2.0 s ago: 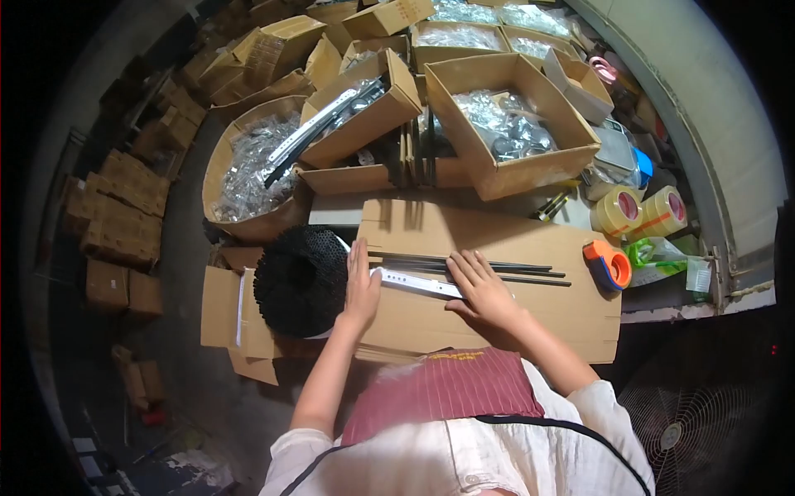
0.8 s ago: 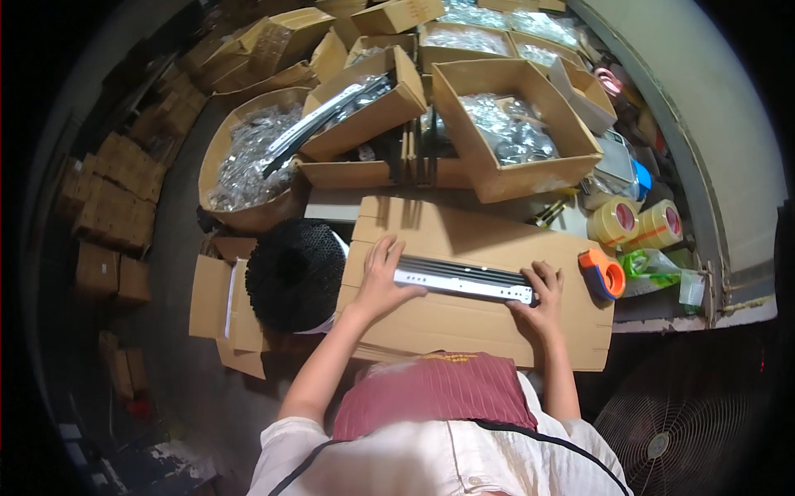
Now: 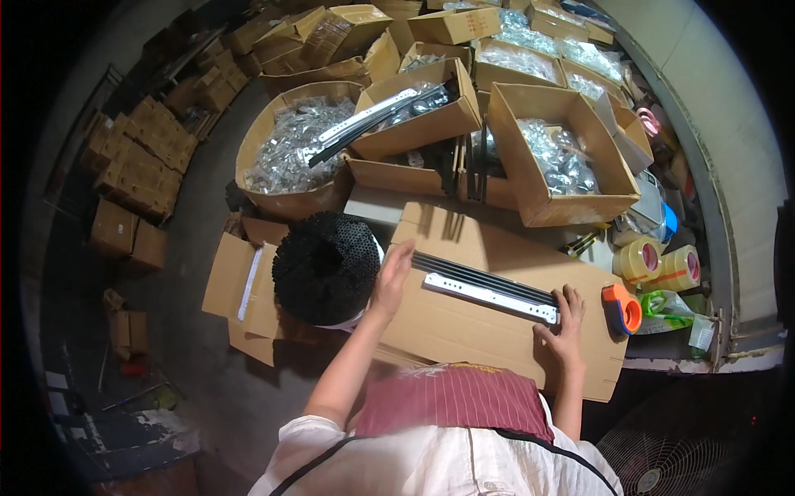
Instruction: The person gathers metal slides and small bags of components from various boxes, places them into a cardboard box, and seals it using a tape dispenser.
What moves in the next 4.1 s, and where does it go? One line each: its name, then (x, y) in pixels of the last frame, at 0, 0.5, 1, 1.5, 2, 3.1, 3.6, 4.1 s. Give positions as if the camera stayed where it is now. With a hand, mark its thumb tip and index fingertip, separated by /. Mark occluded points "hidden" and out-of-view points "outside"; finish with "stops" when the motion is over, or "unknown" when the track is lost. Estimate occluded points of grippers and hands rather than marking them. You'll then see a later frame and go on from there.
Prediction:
white metal drawer slide: (491, 298) (489, 303) (508, 259) (489, 277) stops
bundle of black metal rods: (487, 280) (495, 283) (492, 282) (492, 295) stops
left hand: (406, 258)/(412, 245) (413, 258)/(418, 238) (406, 258)/(408, 236) (418, 282)/(427, 245) (418, 282)/(430, 246) (401, 273)/(401, 250) (398, 268)/(403, 252) (382, 250)/(387, 232)
right hand: (536, 330)/(556, 294) (515, 317)/(513, 303) (529, 276)/(526, 263) (495, 305)/(506, 273) (544, 336)/(578, 307) (542, 191)/(556, 166) (581, 177)/(581, 165) (576, 164)/(570, 155)

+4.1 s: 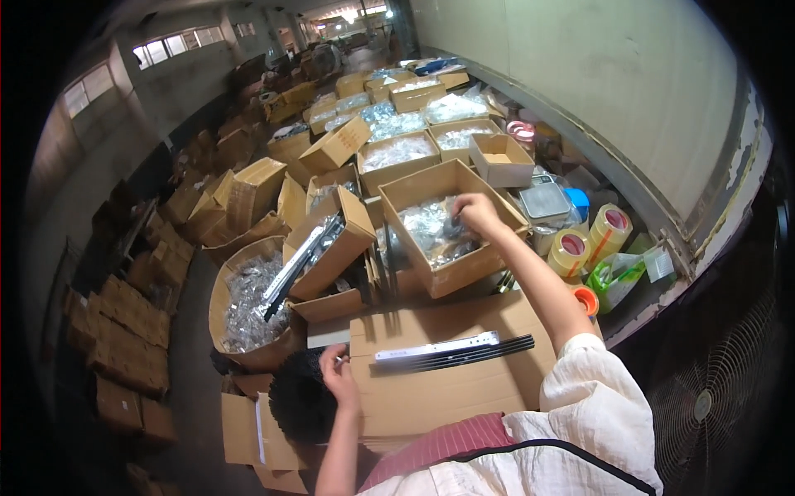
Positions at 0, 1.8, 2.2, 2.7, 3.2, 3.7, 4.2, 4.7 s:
orange tape dispenser: (584, 301) (584, 301) (584, 301) (578, 288) (552, 291) (560, 293) stops
bag of black caster wheels: (455, 231) (579, 313) (569, 306) (554, 291) (554, 291) (554, 291) (557, 314) (562, 330)
bag of black caster wheels: hidden hidden (473, 238) (481, 238) (472, 201) (512, 298) (527, 339) (535, 344)
left hand: (346, 365)/(343, 349) (464, 205)/(467, 203) (461, 239)/(473, 228) (488, 261)/(493, 235) (470, 193)/(471, 182) (506, 266)/(516, 252) (499, 327)/(504, 300) (545, 364)/(536, 327)
right hand: (464, 218)/(455, 213) (571, 339)/(573, 333) (565, 333)/(571, 325) (581, 306)/(585, 283) (556, 296)/(562, 278) (521, 301)/(518, 262) (559, 329)/(564, 308) (558, 339)/(561, 323)

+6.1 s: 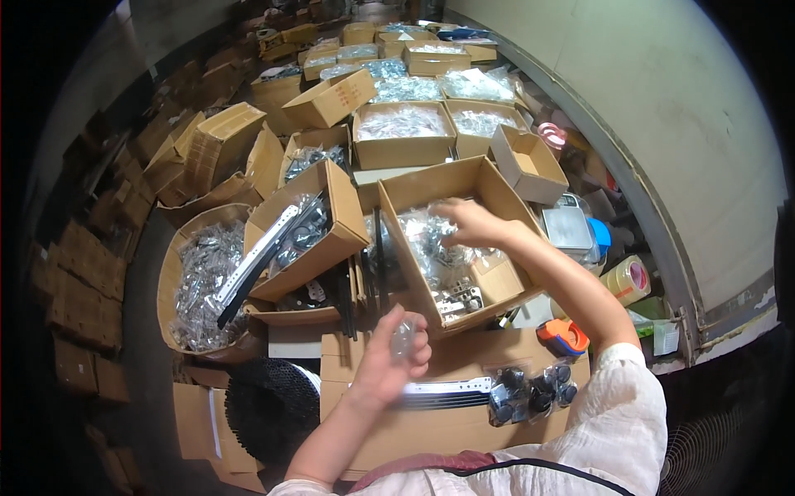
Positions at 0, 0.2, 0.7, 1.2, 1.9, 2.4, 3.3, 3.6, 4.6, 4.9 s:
bunch of clear bags of dowels and hardware: (402, 339) (398, 358) (399, 355) (401, 332) (386, 343) (385, 357) (374, 361) (393, 358) (386, 362) (370, 365)
left hand: (391, 309)/(421, 327) (391, 343)/(413, 336) (378, 303)/(390, 333) (368, 330)/(396, 292) (366, 325)/(378, 289) (356, 344)/(376, 337) (341, 350)/(365, 317) (354, 347)/(392, 304) (348, 345)/(369, 346) (334, 350)/(370, 311)
right hand: (444, 243)/(434, 221) (456, 239)/(455, 232) (473, 259)/(479, 239) (438, 293)/(430, 287) (451, 227)/(455, 220) (419, 216)/(420, 212) (433, 241)/(441, 237) (398, 312)/(414, 302) (423, 241)/(435, 237) (431, 231)/(433, 230)

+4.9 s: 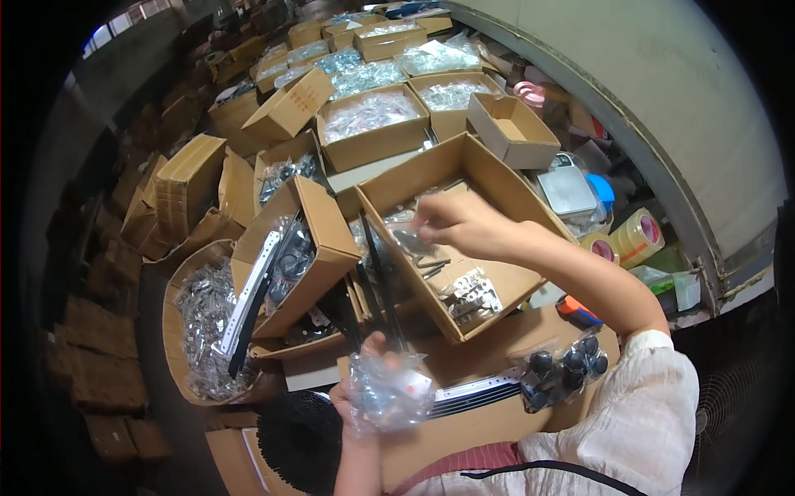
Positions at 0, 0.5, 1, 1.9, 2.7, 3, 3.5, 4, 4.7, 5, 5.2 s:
bunch of clear bags of dowels and hardware: (390, 391) (441, 415) (399, 392) (385, 390) (387, 390) (387, 388) (389, 388) (392, 389) (419, 443) (393, 436) (392, 441)
small clear bags of metal fittings: hidden hidden (423, 211) (409, 219) (401, 221) (392, 235) (388, 241) (430, 213) (471, 296) (452, 267) (471, 230)
left hand: (349, 385)/(377, 332) (402, 411)/(436, 374) (365, 396)/(386, 364) (355, 393)/(377, 358) (358, 392)/(373, 361) (360, 389)/(374, 359) (354, 387)/(375, 362) (360, 388)/(379, 356) (380, 446)/(403, 392) (361, 438)/(384, 408) (361, 443)/(382, 412)
right hand: (423, 233)/(425, 230) (440, 241)/(455, 227) (465, 241)/(473, 234) (427, 226)/(410, 207) (417, 220)/(417, 211) (397, 244)/(398, 232) (391, 258)/(376, 228) (414, 215)/(408, 208) (475, 292)/(454, 294) (454, 260)/(422, 262) (472, 240)/(463, 238)

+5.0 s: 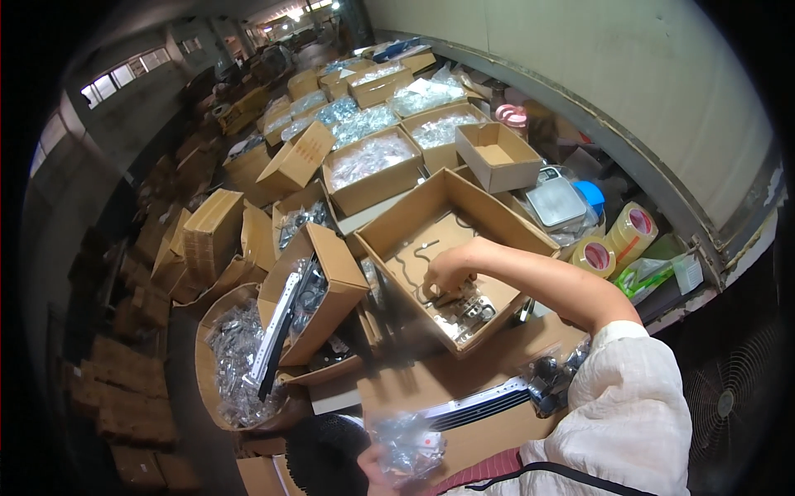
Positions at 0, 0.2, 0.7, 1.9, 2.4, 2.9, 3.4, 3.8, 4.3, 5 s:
bunch of clear bags of dowels and hardware: (407, 448) (407, 452) (421, 459) (457, 450) (444, 461) (440, 464) (438, 455) (439, 455) (471, 442) (468, 454)
small clear bags of metal fittings: (452, 290) (465, 255) (549, 364) (498, 421) (504, 419) (504, 419) (504, 419) (504, 419) (517, 406) (512, 415)
left hand: (377, 450)/(399, 422) (378, 455)/(397, 427) (381, 457)/(404, 437) (430, 449)/(445, 437) (417, 468)/(435, 447) (414, 464)/(431, 446) (418, 461)/(430, 437) (421, 452)/(438, 438) (463, 422)/(484, 417) (453, 432)/(480, 429)
right hand: (453, 284)/(427, 290) (466, 264)/(460, 263) (544, 388)/(529, 371) (514, 405)/(486, 399) (445, 444)/(435, 425) (454, 468)/(435, 441) (481, 421)/(470, 411) (507, 409)/(491, 387) (529, 399)/(522, 387) (496, 449)/(483, 431)

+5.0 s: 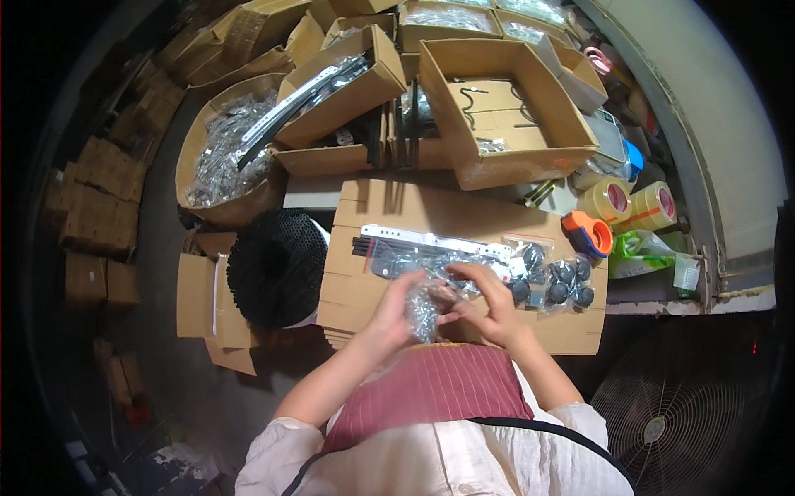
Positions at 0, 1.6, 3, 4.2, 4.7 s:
bunch of clear bags of dowels and hardware: (425, 298) (444, 273) (450, 274) (437, 271) (433, 271)
clear bag of metal hinges: (492, 145) (492, 145) (496, 160) (503, 164) (486, 220)
left hand: (420, 268)/(445, 281) (437, 279)/(442, 239) (449, 302)/(461, 258) (421, 268)/(428, 256) (410, 239)/(414, 235)
right hand: (459, 301)/(456, 273) (493, 290)/(492, 279) (499, 176)/(494, 134) (526, 196)/(527, 148) (501, 254)/(505, 215)

